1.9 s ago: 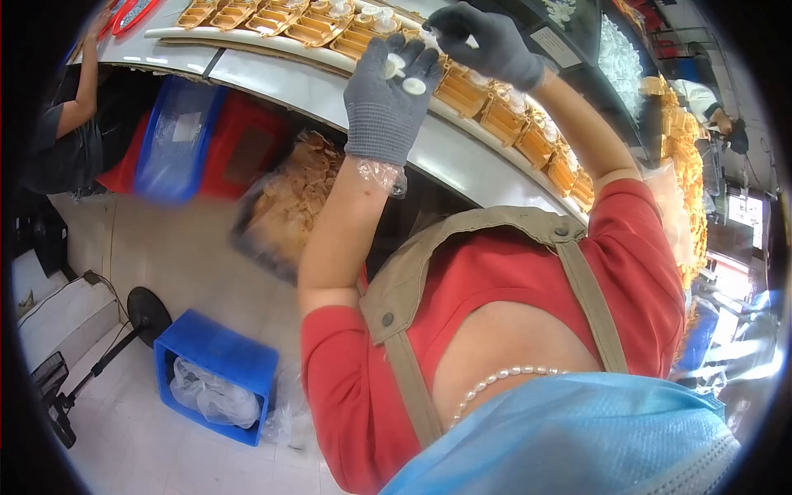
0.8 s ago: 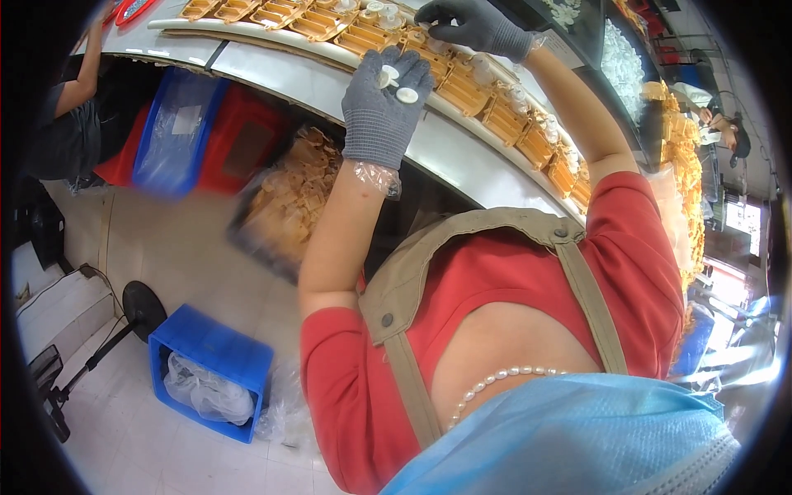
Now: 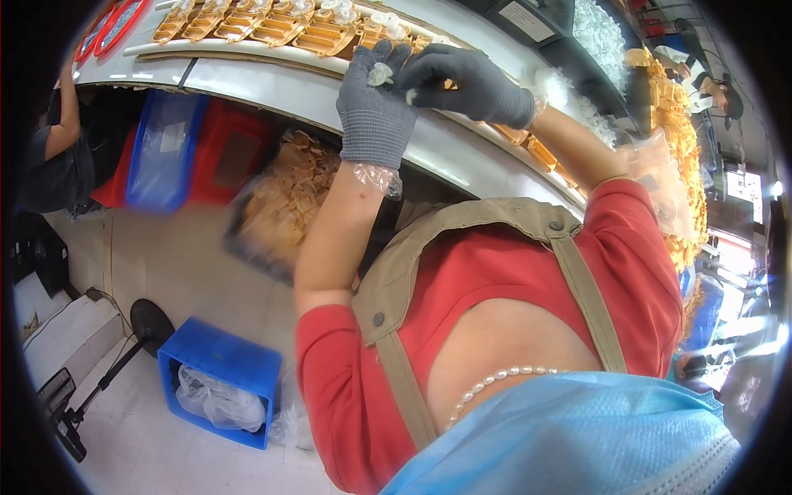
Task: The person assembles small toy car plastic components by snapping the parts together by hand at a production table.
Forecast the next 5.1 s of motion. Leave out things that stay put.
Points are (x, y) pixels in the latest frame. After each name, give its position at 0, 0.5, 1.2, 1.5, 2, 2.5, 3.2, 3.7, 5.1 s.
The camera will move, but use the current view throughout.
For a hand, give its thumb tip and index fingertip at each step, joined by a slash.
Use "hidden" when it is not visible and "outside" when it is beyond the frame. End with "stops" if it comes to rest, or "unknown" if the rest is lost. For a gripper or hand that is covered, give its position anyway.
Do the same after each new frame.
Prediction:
handful of small white gears: (380, 74) (395, 87) (393, 87) (392, 86) (391, 86) (438, 100) (436, 108) (437, 106) (477, 109)
left hand: (354, 53)/(387, 42) (380, 59)/(406, 57) unknown
right hand: (419, 98)/(408, 83) (447, 34)/(442, 24) (441, 36)/(439, 29) (443, 39)/(440, 32) (440, 42)/(439, 26) (461, 103)/(455, 90) (482, 65)/(473, 48) (492, 66)/(482, 51) (491, 111)/(479, 100)

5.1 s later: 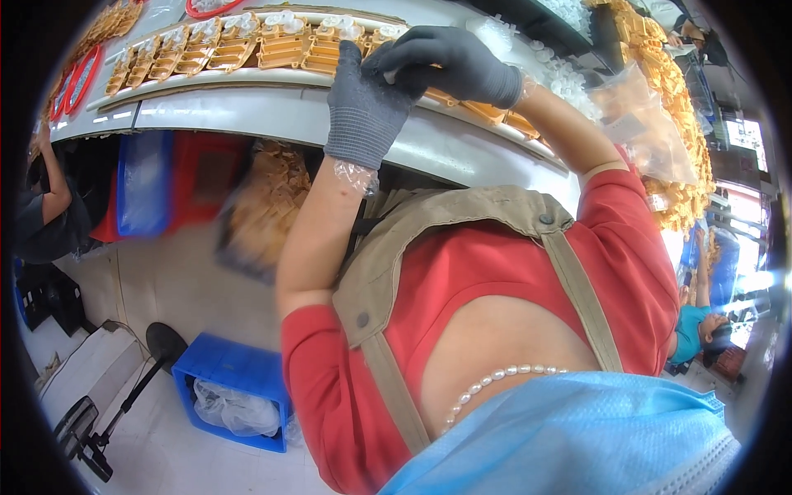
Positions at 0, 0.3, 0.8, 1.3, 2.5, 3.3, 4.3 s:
handful of small white gears: (391, 75) (426, 90) (437, 93) (431, 92) hidden hidden hidden
left hand: (341, 43)/(398, 42) (397, 52)/(440, 60) (412, 59)/(447, 67) (405, 60)/(439, 67) (445, 8)/(494, 34) (478, 115)/(483, 99) (425, 85)/(434, 68)
right hand: (405, 74)/(385, 65) (452, 72)/(439, 56) (457, 47)/(447, 30) (451, 46)/(439, 32) (476, 80)/(462, 54) (494, 68)/(486, 51) (546, 6)/(551, 5)

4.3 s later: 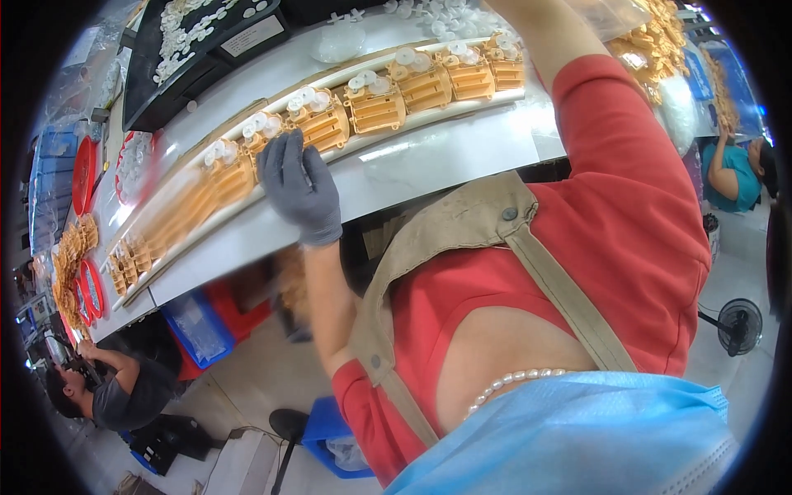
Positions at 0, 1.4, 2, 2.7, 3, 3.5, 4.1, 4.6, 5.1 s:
handful of small white gears: hidden hidden hidden hidden hidden (347, 48) (447, 102) (455, 105) (456, 111)
left hand: (308, 148)/(300, 132) (227, 139)/(217, 127) (221, 155)/(211, 145) (234, 131)/(227, 120) (224, 125)/(219, 113) (306, 42)/(341, 19) (449, 75)/(462, 69) (473, 97)/(476, 83) (484, 119)/(473, 90)
right hand: outside (238, 14)/outside (208, 60)/(210, 63) outside outside (336, 14)/(315, 21) (469, 91)/(439, 75) (488, 73)/(471, 57) (465, 52)/(447, 39)

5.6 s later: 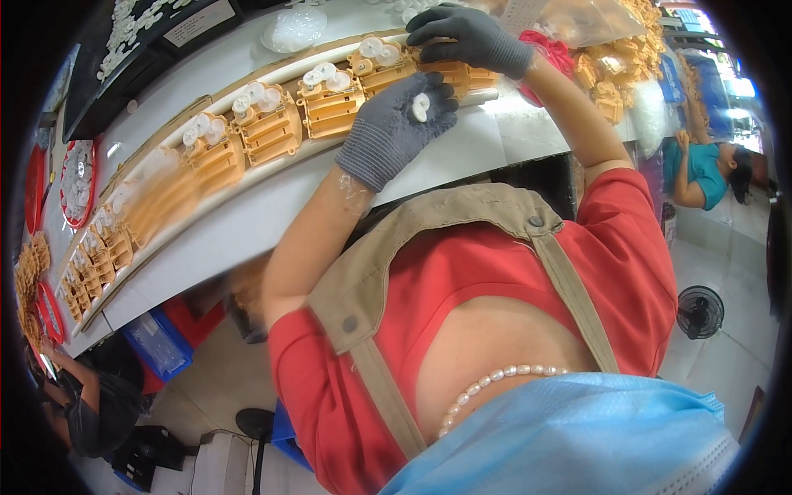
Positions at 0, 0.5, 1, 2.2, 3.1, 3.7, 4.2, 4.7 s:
handful of small white gears: (421, 106) (414, 102) (401, 130) (386, 127) hidden hidden hidden hidden
left hand: (445, 105)/(444, 82) (363, 57)/(427, 60) (328, 90)/(386, 86) (317, 96)/(362, 87) (436, 49)/(471, 70) (454, 49)/(474, 64) (461, 57)/(480, 67) (457, 57)/(483, 71)
right hand: (427, 54)/(413, 39) (428, 94)/(400, 83) (419, 111)/(405, 102) (372, 60)/(361, 49) (481, 102)/(468, 89) (492, 51)/(486, 31) (488, 44)/(480, 27) (482, 43)/(477, 28)

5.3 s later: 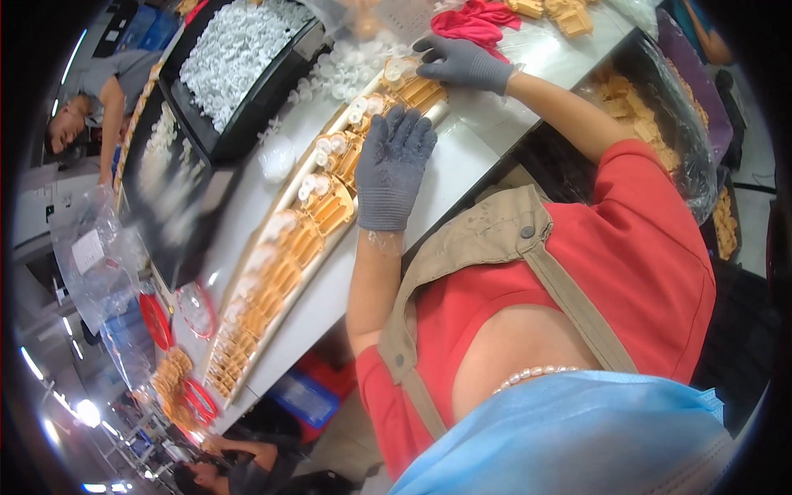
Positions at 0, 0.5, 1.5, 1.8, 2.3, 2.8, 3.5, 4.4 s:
orange plastic housing with white gears: (415, 87) (415, 87) (460, 85) (495, 88) (528, 93) (535, 97) (545, 102) (534, 106)
left hand: (369, 122)/(401, 111) (354, 146)/(384, 127) (413, 75)/(414, 56) (480, 71)/(478, 53) (520, 87)/(514, 57) (520, 92)/(521, 67) (540, 96)/(524, 64) (544, 100)/(524, 77)
right hand: (419, 67)/(420, 46) (446, 39)/(448, 18) (465, 70)/(456, 74) (481, 73)/(471, 54) (514, 70)/(504, 46) (529, 74)/(509, 51) (531, 84)/(517, 58) (541, 83)/(522, 69)

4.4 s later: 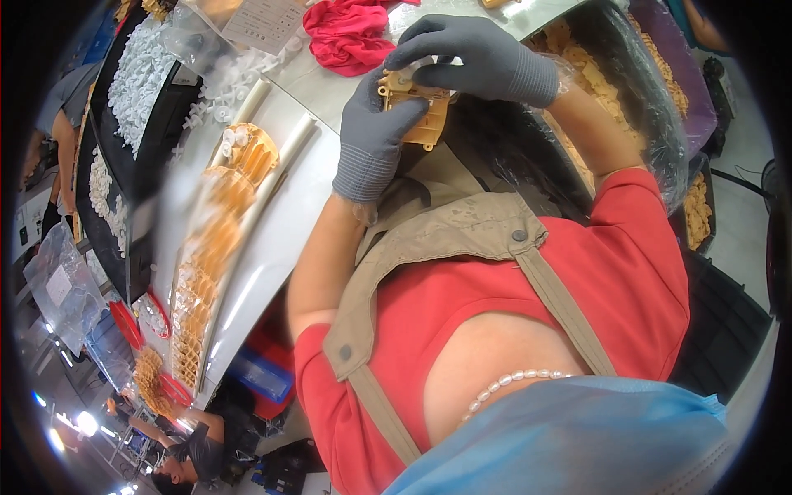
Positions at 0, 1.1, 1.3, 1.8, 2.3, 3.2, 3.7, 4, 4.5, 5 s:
orange plastic housing with white gears: (416, 105) (415, 104) (383, 96) (371, 108) (429, 110) (349, 126) (349, 110) (337, 115) (354, 109) (367, 117)
orange plastic housing cover: hidden hidden hidden hidden hidden (583, 72) (439, 46) (376, 101) (361, 99) (373, 106)
left hand: (422, 101)/(408, 69) (421, 98)/(409, 66) (379, 91)/(378, 67) (379, 127)/(364, 88) (417, 106)/(413, 83) (333, 125)/(346, 103) (300, 100)/(335, 73) (277, 112)/(336, 76) (338, 97)/(334, 71) (389, 123)/(357, 79)
right hand: (422, 77)/(394, 64) (418, 76)/(401, 41) outside (575, 136)/(581, 144) (546, 126)/(546, 105) (600, 79)/(593, 82) (482, 55)/(470, 53) (416, 107)/(415, 106) (398, 103)/(399, 99) (382, 58)/(370, 57)

